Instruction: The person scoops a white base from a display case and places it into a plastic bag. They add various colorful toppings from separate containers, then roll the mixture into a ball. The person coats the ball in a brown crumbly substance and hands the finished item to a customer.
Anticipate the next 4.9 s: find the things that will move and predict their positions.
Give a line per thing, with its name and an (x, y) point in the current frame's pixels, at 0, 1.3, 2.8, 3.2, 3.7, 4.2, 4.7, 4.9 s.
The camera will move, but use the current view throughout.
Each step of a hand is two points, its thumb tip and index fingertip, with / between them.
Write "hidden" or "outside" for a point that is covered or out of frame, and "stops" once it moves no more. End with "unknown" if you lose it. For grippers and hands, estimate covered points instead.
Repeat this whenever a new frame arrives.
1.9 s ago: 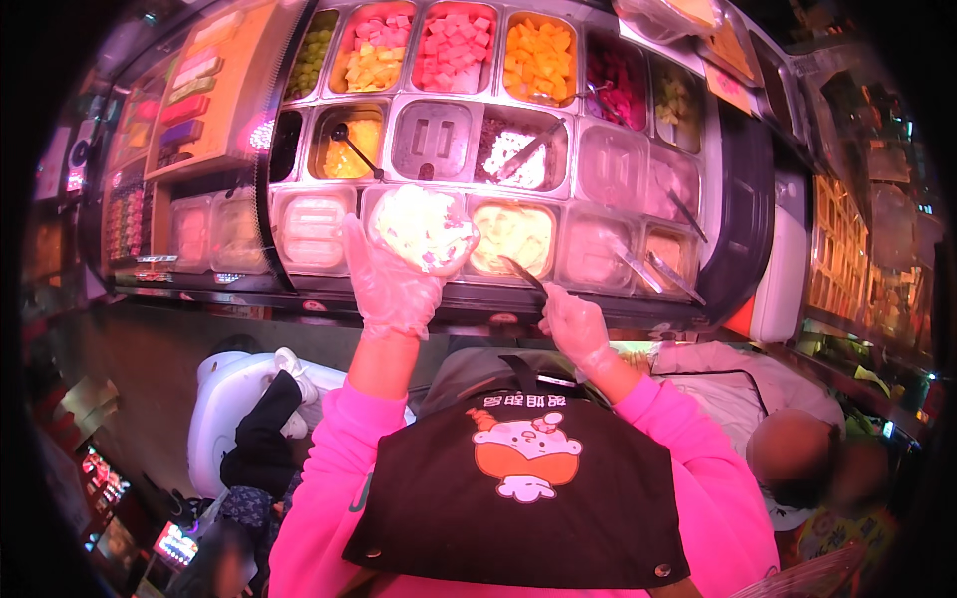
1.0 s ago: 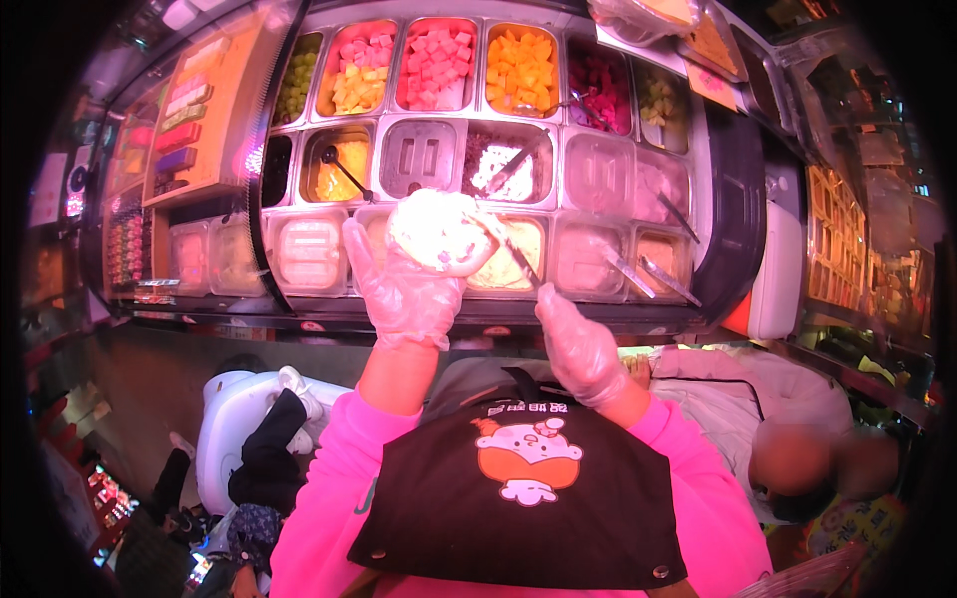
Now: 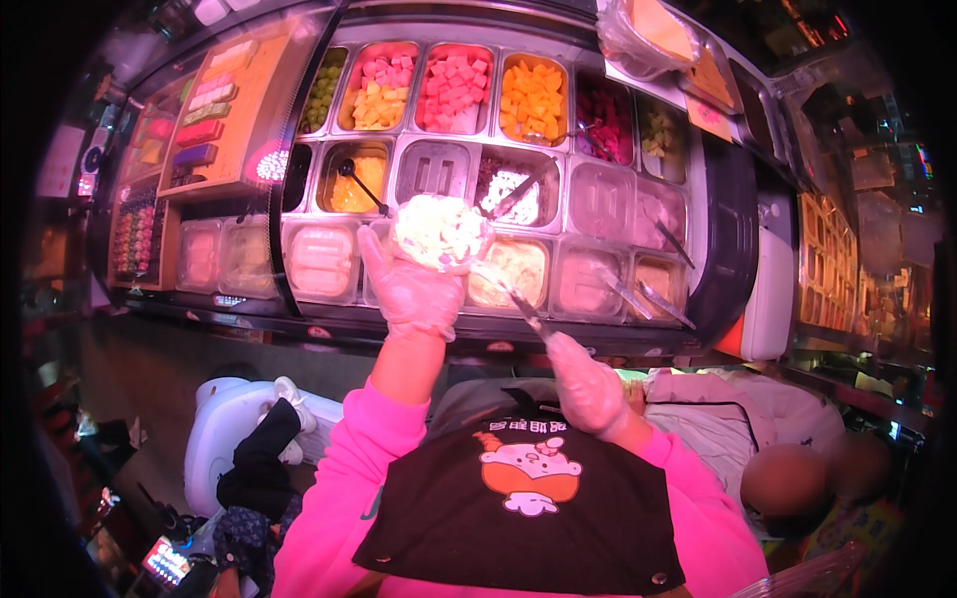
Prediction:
round wrapper filled with white cream: (440, 233) (612, 196) (556, 172) (512, 169) (489, 158) (546, 131) (556, 122) (554, 120)
metal dragon fruit spoon: hidden (589, 138) (589, 138) (589, 138) (573, 143) (577, 133) (588, 115) (587, 114)
pale green melon cubes: hidden hidden (586, 169) (510, 168) (489, 155) (541, 127) (553, 117) (551, 115)
left hand: (357, 231)/(418, 197) (569, 152)/(598, 164) (555, 161)/(553, 149) (518, 161)/(511, 148) (501, 154)/(489, 134) (520, 96)/(545, 106) (530, 83)/(555, 97) (529, 82)/(556, 97)
right hand: (564, 360)/(557, 343) (616, 156)/(614, 155) (597, 180)/(596, 146) (599, 159)/(598, 158) (572, 144)/(576, 146) (581, 136)/(580, 138) (587, 131)/(582, 131) (586, 130)/(582, 131)

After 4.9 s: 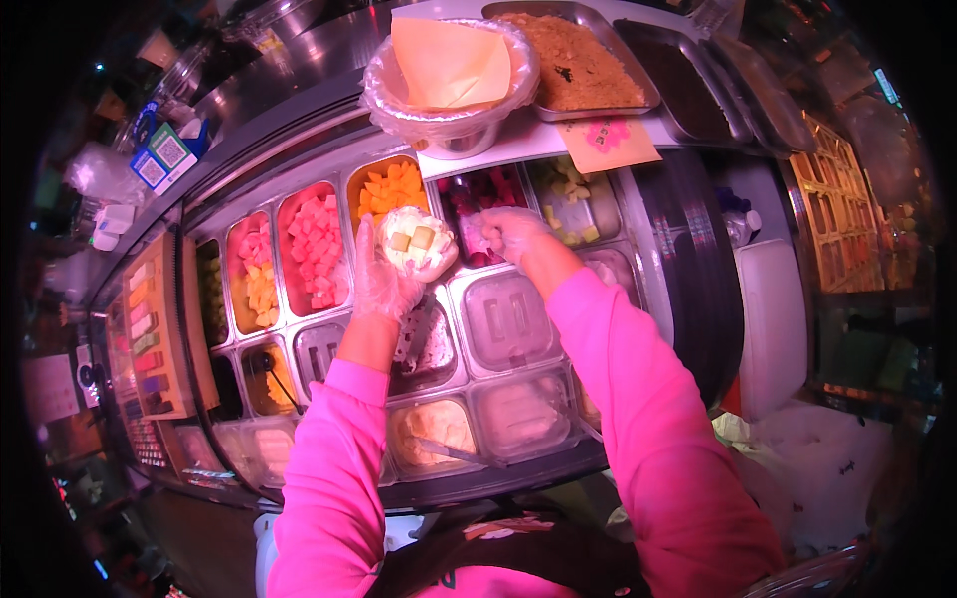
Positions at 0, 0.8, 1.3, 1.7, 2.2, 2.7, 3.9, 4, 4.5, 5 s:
round wrapper filled with white cream: (417, 244) (382, 232) (368, 264) (361, 263) (367, 262) (394, 258) (427, 361) (405, 387) (366, 447) (364, 456)
metal dragon fruit spoon: (464, 202) (502, 187) (485, 217) (492, 222) (481, 241) (504, 227) (507, 239) (499, 242) (514, 229) hidden
pale green melon cubes: (411, 239) (373, 230) (363, 261) (355, 262) (360, 261) (390, 257) (425, 362) (403, 389) (363, 447) (363, 457)
left hand: (365, 218)/(411, 210) (326, 208)/(374, 197) (312, 241)/(363, 227) (304, 243)/(358, 228) (309, 243)/(362, 227) (335, 233)/(384, 219) (367, 347)/(411, 316) (353, 377)/(390, 346) (326, 447)/(340, 415) (325, 460)/(343, 427)
right hand: (477, 214)/(474, 217) (511, 207)/(512, 212) (510, 229)/(509, 231) (517, 236)/(518, 235) (500, 257)/(500, 261) (516, 233)/(509, 239) (528, 239)/(521, 239) (526, 233)/(518, 233) (533, 224)/(525, 225) (538, 230)/(523, 229)

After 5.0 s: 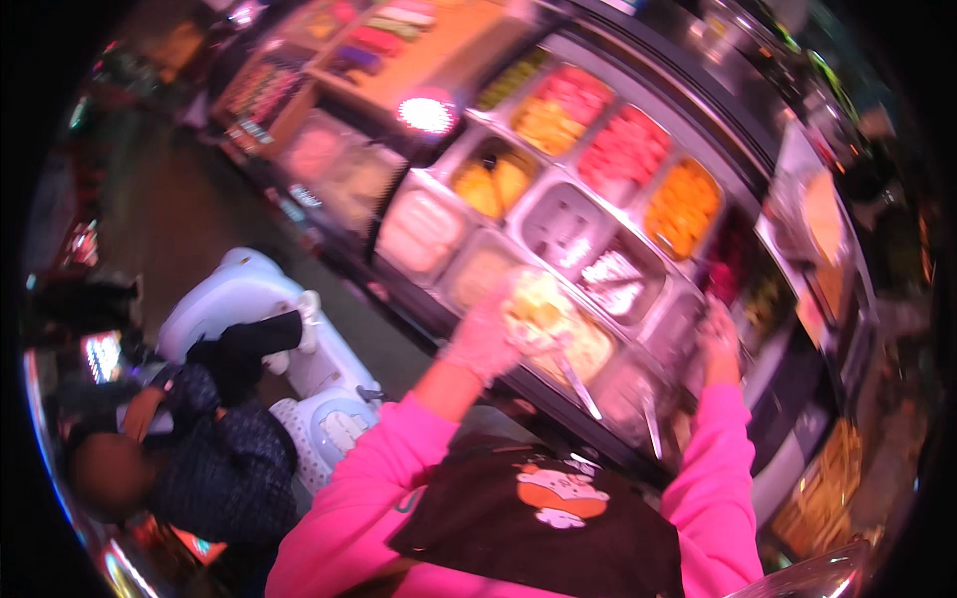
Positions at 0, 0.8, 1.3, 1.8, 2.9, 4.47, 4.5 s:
round wrapper filled with white cream: (538, 311) (519, 325) (527, 317) (522, 317) (553, 310) (636, 253) (637, 254)
pale green melon cubes: (535, 311) (517, 324) (524, 317) (521, 315) (550, 310) (635, 250) (635, 251)
left hand: (504, 281)/(541, 275) (489, 290)/(523, 282) (493, 275)/(536, 276) (497, 278)/(531, 272) (518, 271)/(559, 273) (613, 214)/(637, 223) (614, 215)/(638, 224)
right hand: (716, 306)/(709, 295) (732, 286)/(722, 284) (734, 288)/(725, 290) (733, 290)/(729, 298) (688, 239)/(690, 242) (687, 251)/(679, 257) (688, 250)/(680, 257)

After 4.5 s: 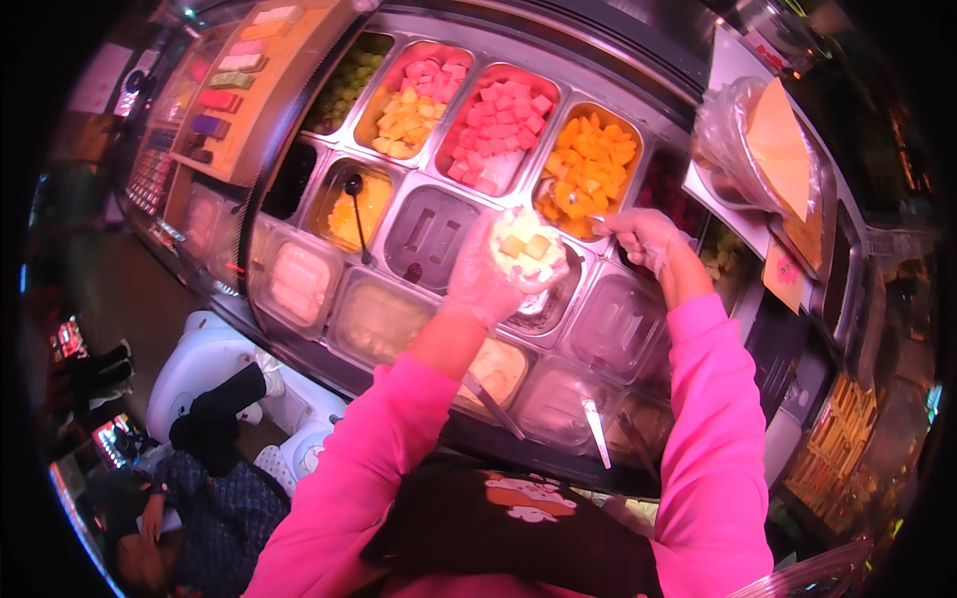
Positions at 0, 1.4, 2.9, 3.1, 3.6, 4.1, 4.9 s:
round wrapper filled with white cream: (528, 250) (540, 247) (508, 232) (513, 235) (562, 209) (508, 197) (485, 223)
metal mango spoon: (582, 208) (608, 202) (589, 224) (585, 229) (598, 206) (595, 195) (588, 220)
orange mango chunks: hidden (594, 181) (499, 223) (506, 226) (552, 209) (502, 197) (481, 221)
left hand: (486, 212)/(524, 211) (509, 213)/(536, 210) (506, 241)/(501, 191) (513, 258)/(504, 194) (541, 189)/(548, 167) (492, 177)/(494, 161) (464, 202)/(483, 185)
right hand: (609, 218)/(602, 228) (631, 221)/(626, 231) (617, 229)/(607, 231) (615, 239)/(606, 241) (615, 278)/(621, 240) (631, 229)/(626, 205) (610, 236)/(604, 238)

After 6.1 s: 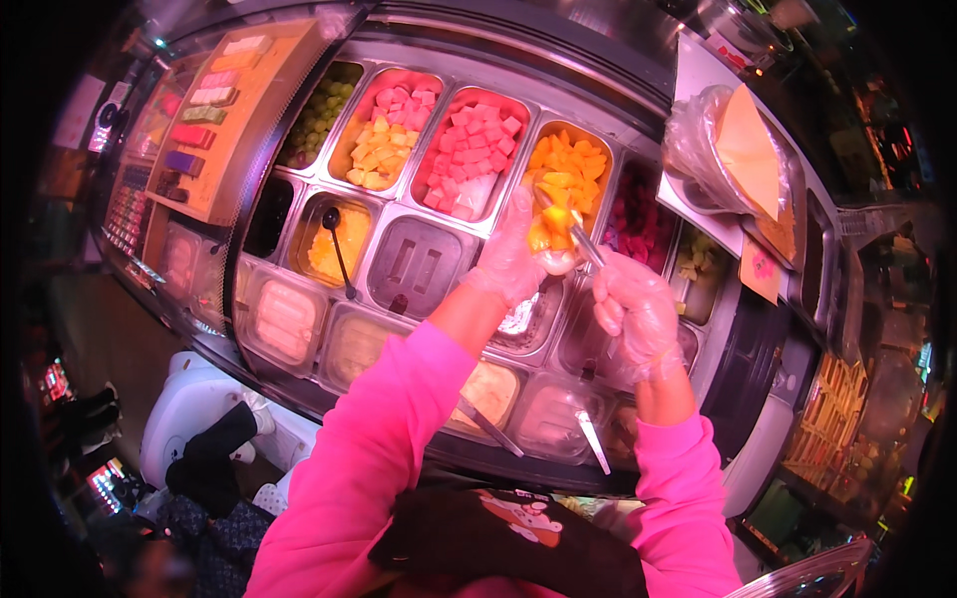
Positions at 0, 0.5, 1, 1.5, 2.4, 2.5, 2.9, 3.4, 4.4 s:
round wrapper filled with white cream: (552, 236) (541, 237) (476, 245) (398, 289) (409, 274) (406, 279) (372, 259) (368, 226) (398, 227)
orange mango chunks: (549, 232) (542, 237) (479, 244) (454, 255) (408, 275) (406, 280) (370, 259) (367, 225) (394, 215)
pink watermelon cubes: hidden hidden hidden hidden hidden hidden hidden (388, 207) (395, 225)
left hand: (511, 192)/(552, 192) (547, 233)/(541, 197) (476, 243)/(481, 204) (401, 277)/(423, 236) (372, 263)/(416, 239) (370, 268)/(413, 242) (324, 245)/(374, 221) (336, 205)/(370, 191) (353, 201)/(386, 193)
right hand: (607, 273)/(589, 251) (601, 270)/(589, 244) (602, 238)/(613, 222) (404, 307)/(377, 248) (454, 183)/(464, 172) (461, 187)/(467, 175) (472, 198)/(474, 185) (394, 223)/(392, 198) (408, 176)/(411, 182)

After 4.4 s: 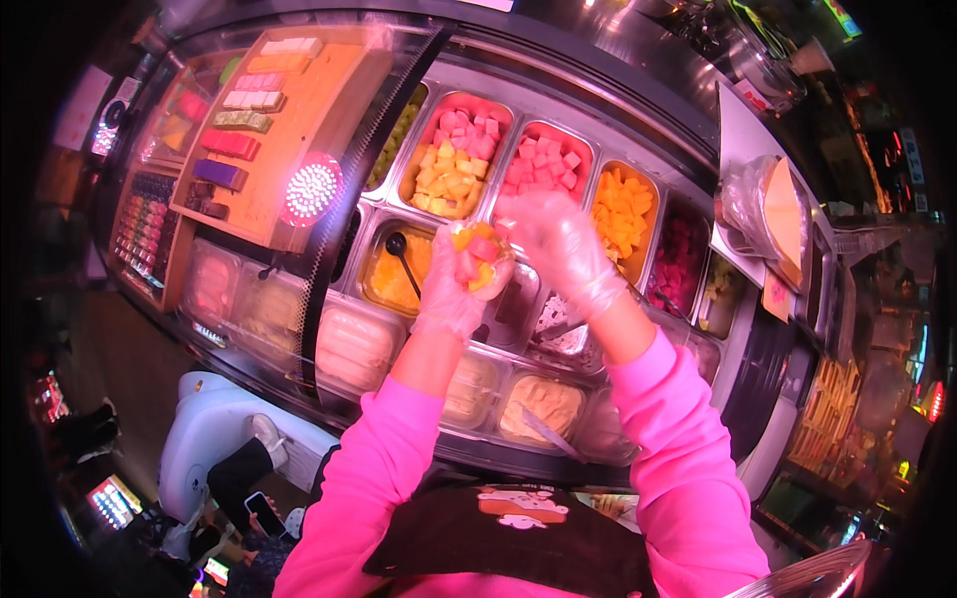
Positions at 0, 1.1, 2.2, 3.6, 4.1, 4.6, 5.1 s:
round wrapper filled with white cream: (480, 259) (424, 269) (411, 263) (462, 245) (478, 270) (505, 328) (495, 374)
orange mango chunks: (476, 247) (416, 257) hidden hidden hidden (491, 311) (481, 362)
pink watermelon cubes: (477, 257) (423, 276) hidden (472, 246) (492, 286) (513, 328) (507, 379)
yellow pineapple chunks: hidden (438, 185) hidden (475, 265) (493, 306) (510, 349) (502, 402)
left hand: (436, 232)/(463, 223) (369, 255)/(423, 238) (399, 245)/(424, 232) (440, 224)/(466, 200) (484, 255)/(493, 221) (488, 316)/(500, 280) (485, 386)/(498, 316)
right hand: (519, 219)/(517, 223) (440, 194)/(438, 193) (412, 294)/(397, 245) (464, 289)/(444, 196) (473, 292)/(474, 220) (548, 267)/(524, 292) (526, 334)/(517, 333)

